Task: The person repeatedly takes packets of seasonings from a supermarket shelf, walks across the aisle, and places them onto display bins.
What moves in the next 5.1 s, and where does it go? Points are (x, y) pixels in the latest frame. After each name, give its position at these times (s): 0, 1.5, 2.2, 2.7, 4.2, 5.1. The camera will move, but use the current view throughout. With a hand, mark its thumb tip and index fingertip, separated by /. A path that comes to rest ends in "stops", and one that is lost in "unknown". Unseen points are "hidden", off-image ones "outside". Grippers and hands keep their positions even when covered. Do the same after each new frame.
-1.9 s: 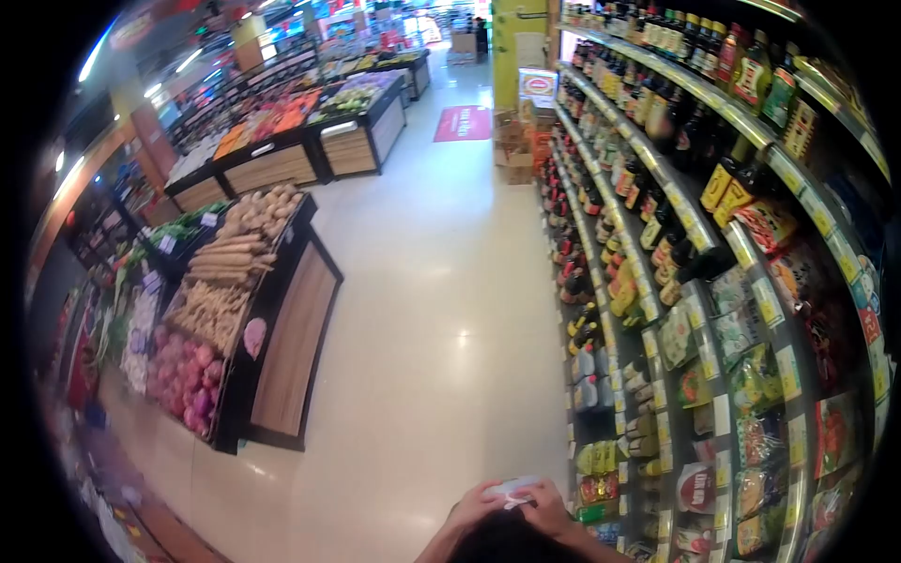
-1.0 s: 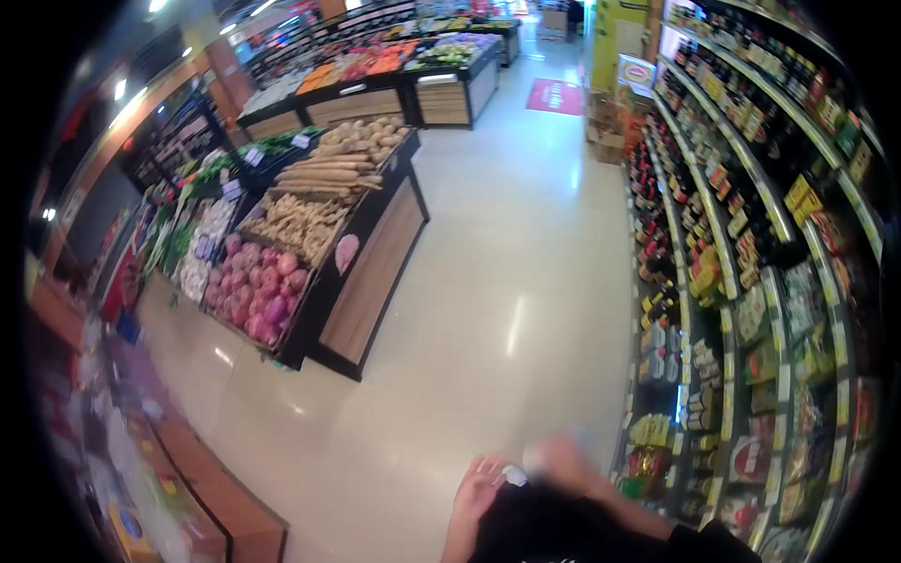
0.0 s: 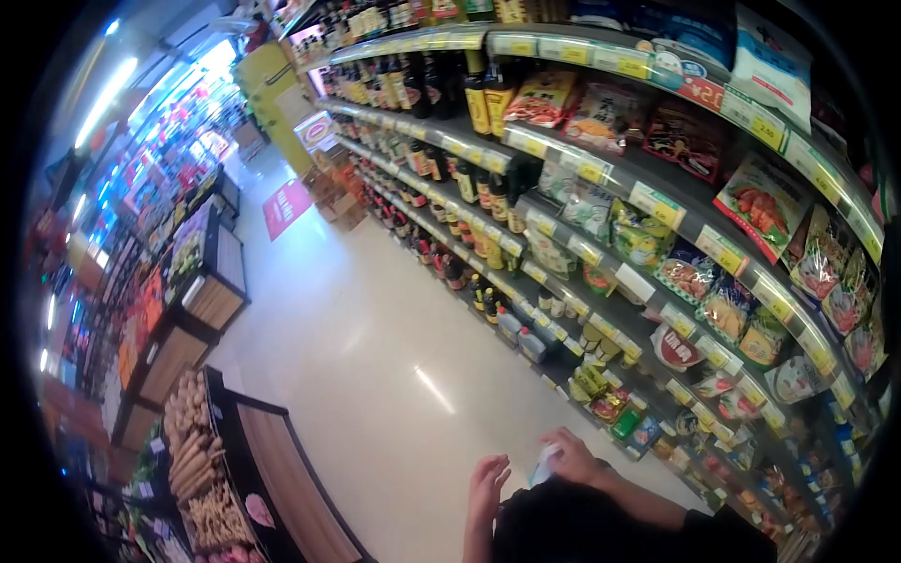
red-edged fried garlic packet: (605, 115) (605, 115) (559, 158) (563, 297) (550, 558) outside
crumpled white tissue: (545, 462) (638, 137) (597, 188) hidden hidden hidden
left hand: (499, 468)/(497, 459) (568, 115)/(567, 103) (532, 160)/(544, 155) (535, 305)/(545, 301) outside/(534, 559) outside
right hand: (553, 456)/(543, 443) (616, 127)/(632, 121) (573, 181)/(579, 183) (587, 298)/(585, 300) (554, 560)/(544, 555) outside

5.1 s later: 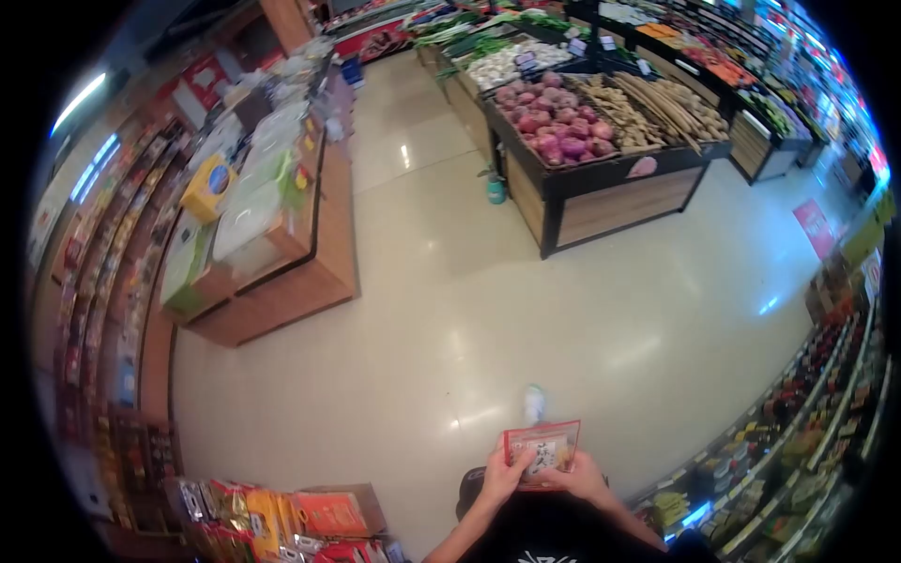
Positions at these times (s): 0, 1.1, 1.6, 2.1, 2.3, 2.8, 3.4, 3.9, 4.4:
red-edged fried garlic packet: (541, 456) (392, 328) (344, 285) (296, 261) (295, 256) (284, 226) (277, 212) (257, 205) (244, 213)
left hand: (532, 451)/(530, 441) (391, 344)/(397, 342) (344, 304)/(352, 307) (299, 279)/(307, 281) (293, 268)/(300, 270) (281, 237)/(285, 240) (273, 220)/(277, 222) (256, 211)/(261, 212) (242, 214)/(247, 214)
right hand: (544, 472)/(545, 456) (394, 330)/(396, 335) (345, 287)/(349, 294) (296, 261)/(299, 267) (299, 261)/(303, 268) (286, 224)/(288, 228) (280, 208)/(281, 211) (258, 204)/(259, 204) (248, 213)/(249, 214)

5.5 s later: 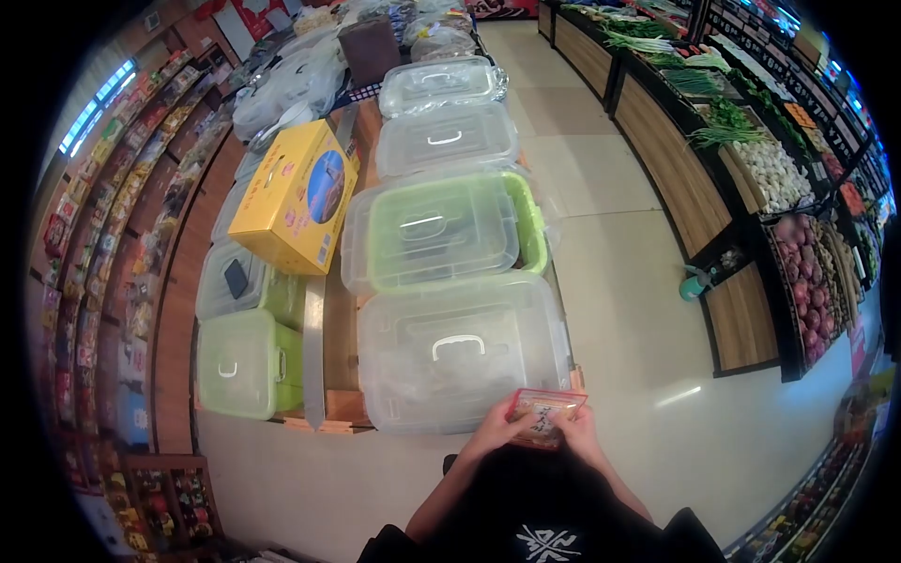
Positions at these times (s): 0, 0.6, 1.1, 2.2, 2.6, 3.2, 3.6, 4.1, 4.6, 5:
red-edged fried garlic packet: (543, 419) (541, 418) (541, 411) (540, 400) (540, 395) (532, 382) (518, 353) (508, 341) stops
crumpled white tissue: hidden hidden hidden hidden hidden hidden hidden hidden (575, 415) (648, 460)
left hand: (536, 418)/(535, 400) (533, 412)/(532, 398) (528, 404)/(528, 394) (522, 385)/(528, 386) (520, 379)/(526, 379) (514, 378)/(519, 373) (508, 369)/(508, 361) (501, 375)/(484, 358) (539, 412)/(531, 396) (623, 447)/(619, 433)
right hand: (550, 416)/(548, 402) (547, 411)/(545, 402) (543, 412)/(543, 402) (555, 404)/(555, 398) (558, 395)/(558, 390) (548, 376)/(543, 377) (529, 371)/(528, 368) (535, 392)/(547, 368) (571, 417)/(577, 400) (646, 463)/(656, 447)

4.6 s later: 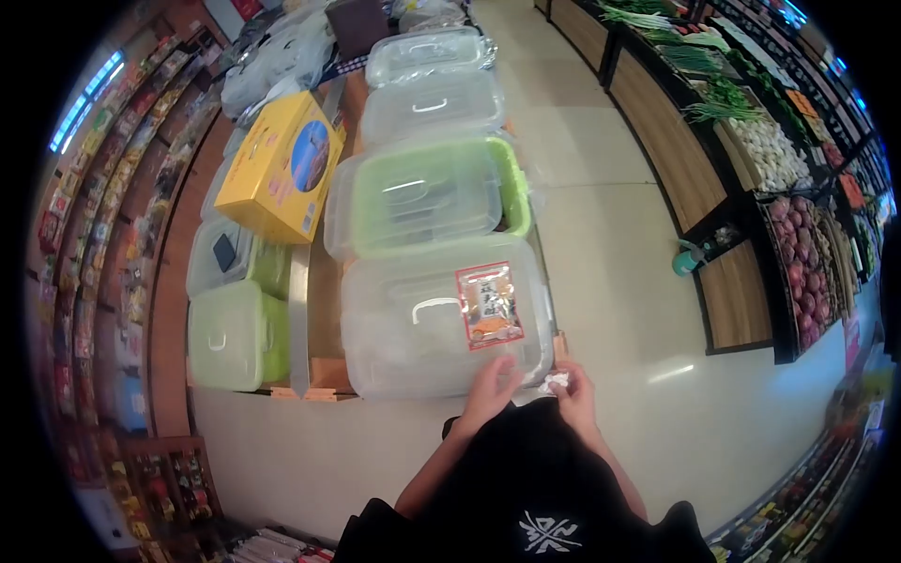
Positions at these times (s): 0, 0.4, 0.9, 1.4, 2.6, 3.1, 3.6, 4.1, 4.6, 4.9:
crumpled white tissue: (556, 381) (633, 433) (701, 488) (699, 522) (748, 532) (763, 546) (763, 554) (799, 544) hidden hidden
left hand: (518, 377)/(511, 360) (607, 417)/(603, 403) (682, 473)/(684, 462) (701, 500)/(703, 492) (753, 509)/(752, 503) (767, 532)/(766, 527) (769, 542)/(768, 539) (791, 535)/(789, 532) unknown
right hand: (552, 383)/(558, 366) (631, 435)/(641, 419) (699, 488)/(702, 484) (699, 523)/(701, 521) (750, 533)/(750, 530) (760, 553)/(761, 552) (758, 562)/(762, 559) unknown

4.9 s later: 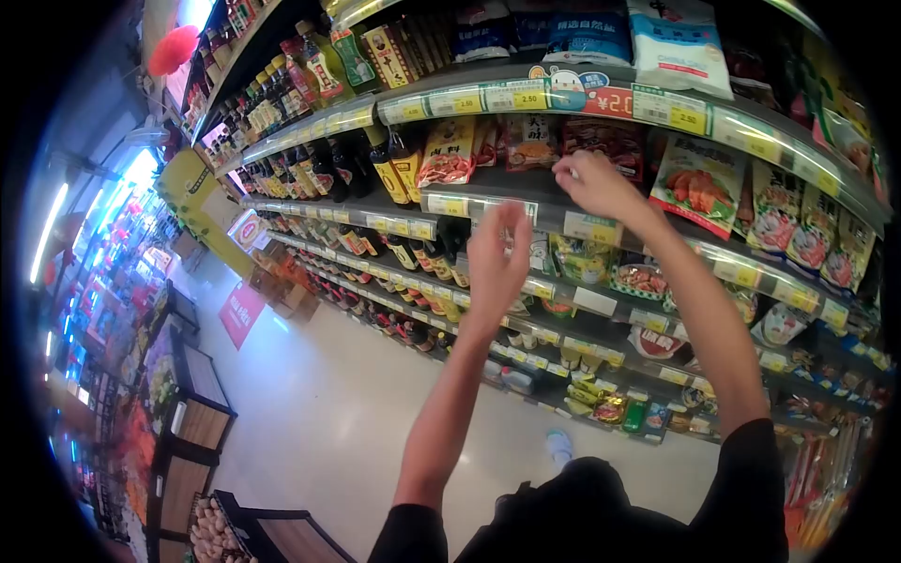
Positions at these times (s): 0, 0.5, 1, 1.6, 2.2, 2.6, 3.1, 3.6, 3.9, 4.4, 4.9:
red-edged fried garlic packet: (531, 141) (539, 148) (533, 150) (475, 288) (462, 429) (461, 508) outside outside outside outside hidden
crumpled white tissue: hidden hidden hidden (537, 310) (498, 409) (496, 496) hidden hidden hidden hidden hidden
left hand: (528, 222)/(521, 211) (528, 146)/(513, 141) (514, 138)/(516, 129) (457, 316)/(456, 317) (480, 459)/(476, 451) (494, 535)/(484, 530) outside outside outside outside unknown
right hand: (560, 179)/(559, 172) (557, 151)/(561, 139) (553, 157)/(555, 138) (515, 323)/(520, 293) (488, 428)/(486, 421) (492, 520)/(478, 508) outside outside outside outside unknown

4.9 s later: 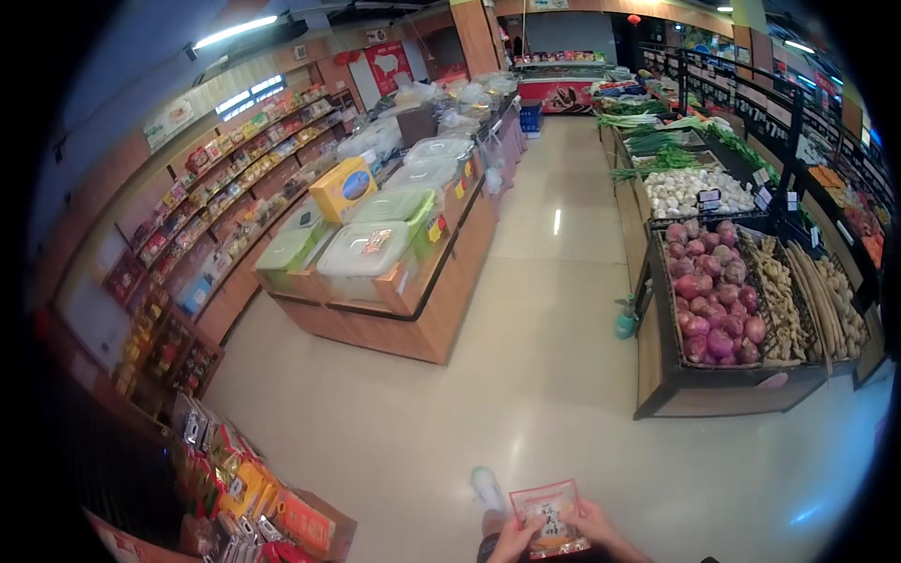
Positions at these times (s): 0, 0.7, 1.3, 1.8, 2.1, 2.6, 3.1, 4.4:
red-edged fried garlic packet: (549, 518) (422, 412) (398, 359) (383, 290) (378, 275) (372, 244) (376, 240) (373, 233)
left hand: (540, 519)/(538, 510) (418, 420)/(426, 418) (390, 373)/(396, 373) (372, 304)/(377, 305) (369, 289)/(372, 290) (362, 255)/(365, 257) (359, 253)/(361, 250) (372, 252)/(376, 250)
right hand: (562, 514)/(557, 504) (426, 420)/(429, 414) (402, 363)/(403, 362) (384, 297)/(389, 294) (379, 279)/(383, 276) (370, 250)/(378, 250) (331, 168)/(332, 164) (252, 207)/(254, 210)

